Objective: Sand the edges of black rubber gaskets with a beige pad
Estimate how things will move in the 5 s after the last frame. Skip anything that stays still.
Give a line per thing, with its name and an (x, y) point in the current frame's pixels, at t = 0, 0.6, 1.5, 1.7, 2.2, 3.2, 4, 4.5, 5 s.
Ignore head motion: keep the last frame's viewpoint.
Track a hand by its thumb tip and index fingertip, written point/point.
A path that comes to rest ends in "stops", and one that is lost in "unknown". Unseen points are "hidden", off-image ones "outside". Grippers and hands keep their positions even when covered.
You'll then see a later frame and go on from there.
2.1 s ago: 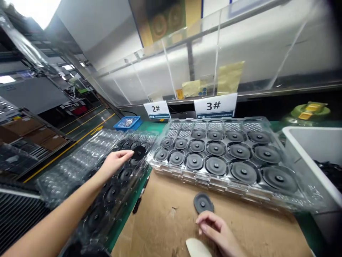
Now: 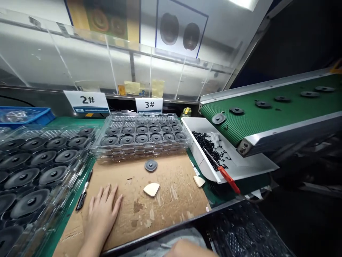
black rubber gasket: (219, 119) (216, 117) (169, 175) (160, 184) (130, 195) (118, 199) (132, 195) (132, 200) (133, 205)
beige sanding pad: (152, 189) (152, 189) (152, 189) (152, 189) (150, 190) (149, 190) (132, 207) (129, 198) (145, 184)
left hand: (119, 197)/(117, 187) (114, 200)/(118, 193) (114, 198)/(115, 190) (139, 193)/(136, 182) (116, 199)/(128, 188) (109, 204)/(116, 194) (128, 200)/(130, 189) unknown
right hand: outside (206, 122)/(208, 114) (169, 184)/(172, 169) (159, 200)/(166, 172) (152, 195)/(150, 182) (150, 191)/(147, 184) (135, 198)/(122, 193) (143, 194)/(130, 194) (146, 182)/(138, 179)

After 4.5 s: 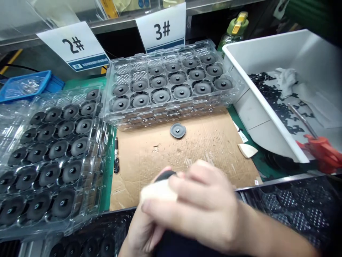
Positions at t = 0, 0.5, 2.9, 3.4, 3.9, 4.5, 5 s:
black rubber gasket: (163, 195) (166, 208) (148, 200) (153, 194) (157, 189) (148, 201) (143, 204)
beige sanding pad: (158, 193) (176, 160) (184, 157) (150, 192) (132, 217) (146, 187) (141, 217)
right hand: (180, 207)/(157, 206) (178, 164)/(166, 160) (187, 159)/(177, 153) (153, 211)/(133, 210) (148, 218)/(128, 213) (160, 202)/(145, 175) (151, 225)/(133, 218)

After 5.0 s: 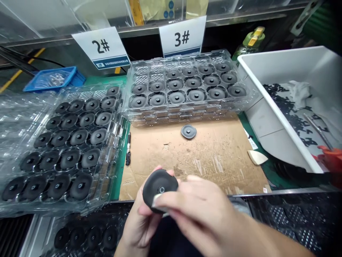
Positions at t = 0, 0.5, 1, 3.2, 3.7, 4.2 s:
black rubber gasket: (161, 191) (166, 193) (178, 198) (176, 189) (179, 196) (173, 187)
beige sanding pad: (159, 202) (192, 160) (170, 184) (194, 174) (178, 173) (171, 166)
left hand: (153, 199)/(161, 170) (147, 205)/(167, 172) (165, 195)/(178, 170) (159, 194)/(174, 169) (171, 190)/(187, 189) (166, 200)/(167, 173)
right hand: (173, 206)/(157, 198) (197, 163)/(187, 154) (197, 191)/(175, 184) (201, 172)/(192, 166) (188, 183)/(169, 181) (189, 170)/(170, 168)

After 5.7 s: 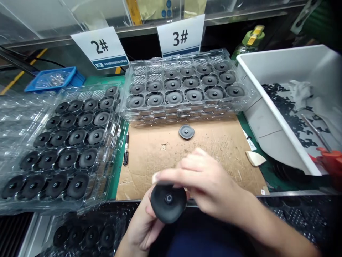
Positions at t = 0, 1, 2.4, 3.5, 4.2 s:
black rubber gasket: (168, 199) (169, 194) (155, 74) stops
beige sanding pad: (159, 178) (169, 163) (169, 158) stops
left hand: (161, 203)/(173, 178) (137, 197)/(161, 174) (156, 144)/(163, 138) unknown
right hand: (172, 192)/(151, 190) (172, 162)/(165, 157) (204, 117)/(202, 122) (196, 124)/(196, 126) (290, 44)/(297, 29)

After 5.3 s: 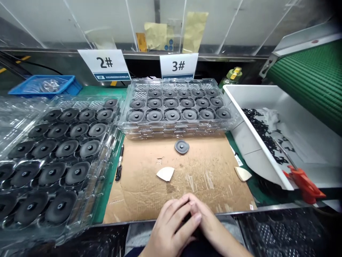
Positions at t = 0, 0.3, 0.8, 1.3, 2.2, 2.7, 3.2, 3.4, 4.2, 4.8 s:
black rubber gasket: (189, 174) (155, 201) (144, 194) (158, 191) (157, 203) (166, 209) (170, 224) (173, 231) (165, 202) (158, 208)
beige sanding pad: (166, 173) (166, 173) (160, 162) (182, 179) (153, 213) (179, 203) (155, 228) (182, 181) (181, 183) (167, 217)
left hand: (191, 238)/(199, 219) (150, 212)/(146, 188) (130, 203)/(139, 181) (149, 196)/(153, 179) (156, 215)/(154, 183) (163, 215)/(162, 188) unknown
right hand: (188, 206)/(179, 209) (174, 185)/(170, 172) (160, 166)/(160, 161) (184, 182)/(178, 175) (167, 219)/(150, 205) (189, 217)/(172, 211) (179, 216)/(164, 220) (188, 178)/(181, 168) (184, 186)/(176, 179) (180, 228)/(163, 221)

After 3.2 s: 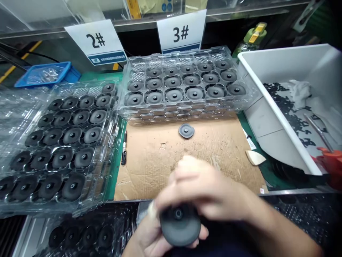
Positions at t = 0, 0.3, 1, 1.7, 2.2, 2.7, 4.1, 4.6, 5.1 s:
black rubber gasket: (170, 205) (173, 212) (166, 185) (157, 191) (160, 195) (165, 184) hidden (160, 199) (158, 192)
beige sanding pad: (153, 210) (186, 165) (184, 167) (165, 200) (182, 165) (154, 192) (141, 172) (146, 191) (177, 158)
right hand: (178, 200)/(162, 204) (193, 162)/(185, 152) (188, 170)/(179, 163) (179, 212)/(160, 205) (188, 167)/(178, 156) (181, 207)/(157, 208) (157, 189)/(141, 173) (161, 198)/(141, 198) (183, 159)/(173, 154)

